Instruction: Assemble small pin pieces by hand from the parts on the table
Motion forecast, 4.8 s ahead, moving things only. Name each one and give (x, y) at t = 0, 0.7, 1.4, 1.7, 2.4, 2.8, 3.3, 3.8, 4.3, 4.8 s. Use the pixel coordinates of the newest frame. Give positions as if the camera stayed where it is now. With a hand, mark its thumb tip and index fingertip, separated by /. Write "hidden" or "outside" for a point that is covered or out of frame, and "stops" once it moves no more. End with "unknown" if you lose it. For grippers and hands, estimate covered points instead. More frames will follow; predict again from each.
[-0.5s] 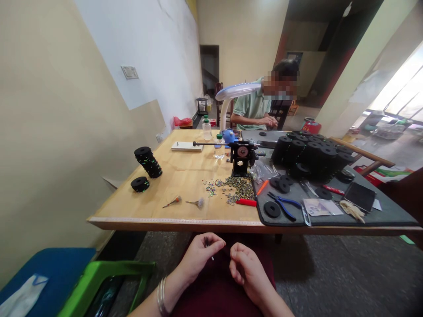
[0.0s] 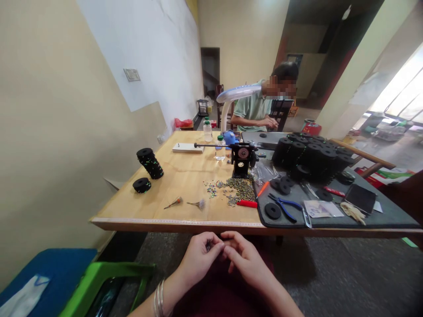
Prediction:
white-tipped bundle of thin pins: (213, 246) hidden hidden hidden hidden (187, 192) stops
left hand: (223, 243)/(222, 251) (189, 190)/(192, 185) (211, 189)/(210, 188) (218, 190)/(218, 184) (218, 183)/(217, 182) (227, 243)/(221, 239) (226, 250)/(219, 243) (226, 250)/(218, 243) (224, 251)/(221, 246) (225, 252)/(226, 246)
right hand: (224, 247)/(221, 238) (235, 240)/(237, 249) (236, 242)/(237, 249) (237, 244)/(237, 252) (238, 245)/(238, 252) (235, 249)/(236, 259) (226, 254)/(227, 263) (226, 254)/(227, 263) (224, 250)/(228, 260) (225, 247)/(230, 256)

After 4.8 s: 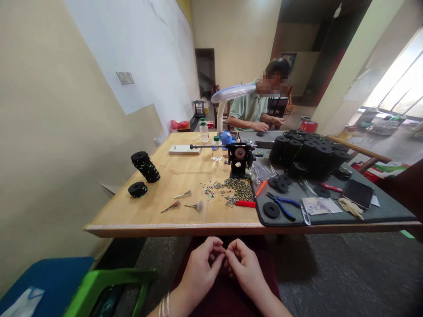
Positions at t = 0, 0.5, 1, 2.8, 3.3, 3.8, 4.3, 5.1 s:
white-tipped bundle of thin pins: (183, 195) (183, 195) (183, 195) (183, 195) (186, 187) (204, 238) (217, 268) (221, 265)
left hand: (223, 253)/(224, 248) (223, 241)/(220, 248) (205, 234)/(199, 240) (184, 197)/(186, 195) (187, 187)/(187, 188) (212, 232)/(207, 231) (228, 257)/(220, 259) (230, 252)/(223, 257)
right hand: (224, 249)/(229, 258) (225, 254)/(225, 263) (237, 249)/(233, 254) unknown

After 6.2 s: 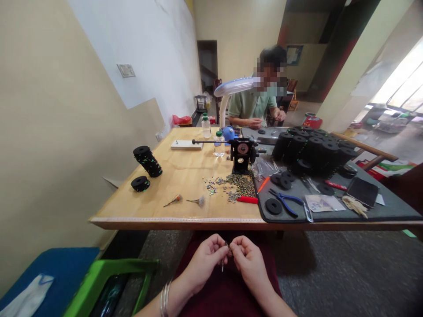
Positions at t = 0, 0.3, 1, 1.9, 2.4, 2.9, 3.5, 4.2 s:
white-tipped bundle of thin pins: (223, 258) (222, 258) (223, 259) (223, 259) (223, 258) (221, 256) (223, 249) (222, 253)

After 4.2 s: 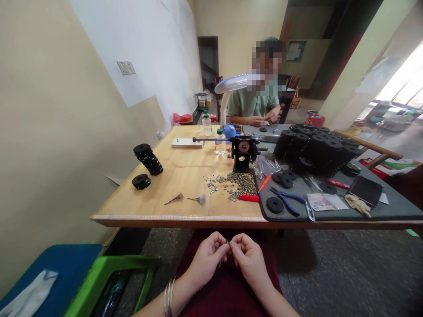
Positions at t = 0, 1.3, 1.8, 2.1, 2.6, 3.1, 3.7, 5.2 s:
right hand: (229, 241)/(231, 249) (228, 239)/(232, 247) (226, 245)/(233, 258) stops

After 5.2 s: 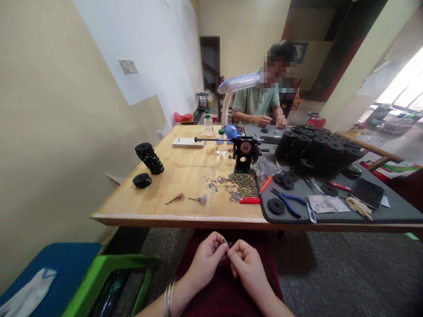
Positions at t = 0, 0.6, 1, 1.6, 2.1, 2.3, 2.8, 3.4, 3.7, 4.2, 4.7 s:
white-tipped bundle of thin pins: (225, 252) (222, 251) (222, 251) (225, 257) (225, 259) (225, 258) (220, 249) (215, 239) stops
left hand: (230, 243)/(224, 248) (228, 248)/(226, 253) (230, 249)/(228, 255) (232, 252)/(227, 249) (231, 242)/(227, 245) (232, 245)/(229, 247) (231, 247)/(231, 251) (223, 234)/(224, 236) (215, 234)/(217, 237) (228, 239)/(227, 244) (225, 237)/(225, 247)
right hand: (226, 247)/(234, 258) (229, 244)/(232, 254) (228, 244)/(231, 250) (235, 238)/(237, 246) (234, 239)/(236, 247) (235, 238)/(237, 247) (232, 239)/(233, 246) (233, 254)/(236, 255) (236, 246)/(239, 251) (232, 247)/(235, 253) (227, 239)/(224, 238)

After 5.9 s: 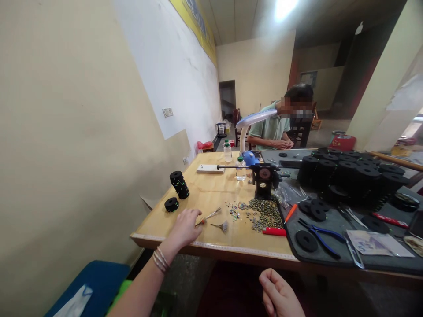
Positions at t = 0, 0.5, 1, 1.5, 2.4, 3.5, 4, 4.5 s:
orange-banded bundle of thin pins: (200, 222) (204, 237) (242, 276) (246, 277) (243, 276) (244, 277) (247, 284) (248, 286)
left hand: (199, 222)/(203, 215) (209, 239)/(207, 239) (252, 284)/(247, 284) (255, 288)/(252, 287) (253, 283)/(247, 287) (250, 282)/(246, 287) (250, 289)/(249, 295) (250, 291)/(250, 297)
right hand: (260, 273)/(260, 285) (257, 274)/(258, 287) (256, 271)/(257, 284) (257, 271)/(259, 285) (253, 280)/(258, 295) (253, 278)/(258, 294) (254, 274)/(256, 289) (254, 275)/(257, 288)

